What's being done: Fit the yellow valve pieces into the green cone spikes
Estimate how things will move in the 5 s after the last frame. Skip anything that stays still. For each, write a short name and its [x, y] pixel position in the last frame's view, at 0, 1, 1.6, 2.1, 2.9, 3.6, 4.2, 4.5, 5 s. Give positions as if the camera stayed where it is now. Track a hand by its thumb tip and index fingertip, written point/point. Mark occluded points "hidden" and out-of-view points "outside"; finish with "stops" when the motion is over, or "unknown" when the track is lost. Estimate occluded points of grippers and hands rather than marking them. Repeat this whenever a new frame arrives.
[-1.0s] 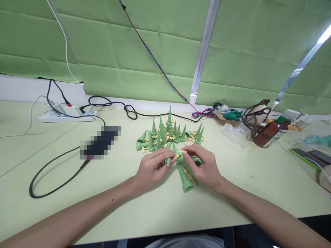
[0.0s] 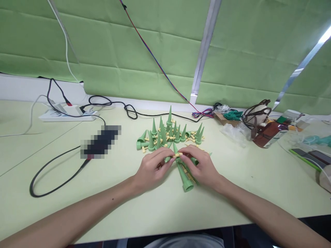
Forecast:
right hand: [182, 156]/[178, 156] [181, 157]/[177, 158] [181, 158]/[176, 159] [180, 156]/[183, 166] [181, 158]/[180, 163] [181, 158]/[179, 160] [180, 157]/[178, 159] [180, 158]/[180, 163] [180, 157]/[181, 163]

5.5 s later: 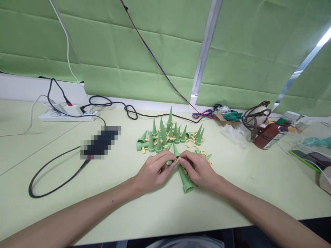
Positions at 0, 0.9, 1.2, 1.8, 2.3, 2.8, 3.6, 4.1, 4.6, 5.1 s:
green cone spike: [169, 163] [169, 163] [170, 166] [169, 167] [169, 167] [170, 171] [171, 171] [169, 166] [169, 167] [171, 169]
left hand: [174, 164]/[179, 162] [174, 163]/[178, 162] [174, 164]/[178, 163] [175, 165]/[179, 164] [175, 166]/[177, 167] [175, 167]/[178, 168] [175, 168]/[178, 170] [175, 165]/[177, 165] [175, 166]/[177, 167] [175, 168]/[177, 169]
right hand: [181, 159]/[180, 164] [180, 160]/[179, 163] [181, 159]/[181, 165] [181, 160]/[186, 169] [180, 160]/[184, 168] [181, 160]/[188, 170] [180, 160]/[188, 171] [181, 160]/[181, 166] [181, 160]/[181, 166] [181, 161]/[186, 169]

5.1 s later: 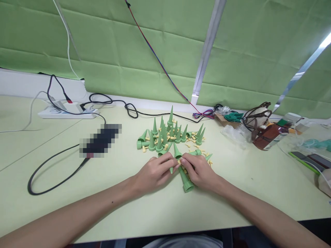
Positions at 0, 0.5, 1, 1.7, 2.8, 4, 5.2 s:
green cone spike: [171, 169] [170, 167] [170, 166] [170, 167] [171, 167] [171, 165] [177, 163]
left hand: [175, 167]/[178, 169] [174, 164]/[177, 165] [175, 164]/[178, 165] [175, 166]/[178, 166] [175, 166]/[178, 168] [175, 165]/[177, 170] [177, 169]/[180, 160]
right hand: [182, 160]/[187, 169] [181, 159]/[179, 161] [181, 159]/[181, 162] [182, 159]/[182, 164] [180, 159]/[181, 165] [180, 164]/[179, 163] [186, 163]/[184, 165]

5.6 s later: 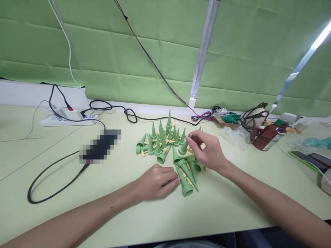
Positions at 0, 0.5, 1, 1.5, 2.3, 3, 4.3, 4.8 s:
green cone spike: [184, 147] [188, 123] [185, 129] stops
left hand: [178, 179]/[172, 186] [177, 179]/[171, 187] [177, 179]/[171, 188] [178, 179]/[171, 188] [177, 179]/[170, 186] [178, 179]/[172, 187] [173, 158]/[171, 161] [171, 158]/[170, 156]
right hand: [190, 138]/[191, 142] [188, 113]/[192, 118] [185, 121]/[187, 124] [185, 139]/[185, 141] [175, 163]/[174, 160] [180, 155]/[176, 155] [185, 152]/[182, 150] [188, 146]/[186, 147]

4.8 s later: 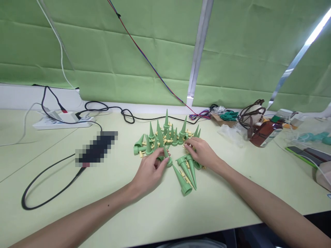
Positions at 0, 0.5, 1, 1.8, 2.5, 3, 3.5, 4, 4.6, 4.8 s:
yellow valve piece: hidden hidden hidden hidden [192, 143] [187, 142] [174, 159] [173, 161] [177, 156] [178, 155]
left hand: [169, 158]/[169, 155] [169, 159]/[169, 157] [170, 159]/[168, 155] [169, 159]/[169, 156] [169, 159]/[169, 157] [168, 157]/[166, 153] [169, 161]/[169, 164] [168, 161]/[170, 165] [166, 157]/[164, 150] [169, 159]/[167, 156]
right hand: [186, 145]/[184, 146] [188, 145]/[186, 147] [197, 144]/[193, 147] [195, 146]/[193, 145] [196, 147]/[192, 147] [192, 144]/[188, 145] [179, 160]/[174, 162] [177, 164]/[172, 162] [179, 158]/[176, 159] [179, 157]/[176, 158]

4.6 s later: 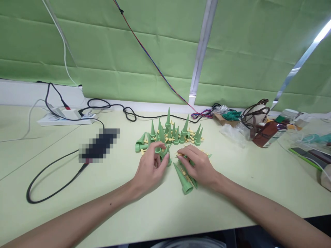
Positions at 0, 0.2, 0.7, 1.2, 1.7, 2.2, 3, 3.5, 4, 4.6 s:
yellow valve piece: [178, 154] [179, 154] [181, 152] [185, 147] hidden hidden hidden hidden hidden hidden
left hand: [167, 155]/[165, 148] [170, 157]/[168, 154] [172, 159]/[167, 164] stops
right hand: [181, 156]/[177, 157] [181, 156]/[177, 157] [183, 153]/[179, 153] [188, 145]/[185, 146] [194, 143]/[192, 147] [189, 145]/[196, 154] [186, 148]/[193, 158] [187, 147]/[186, 152] [185, 150]/[186, 157] [185, 149]/[189, 158]

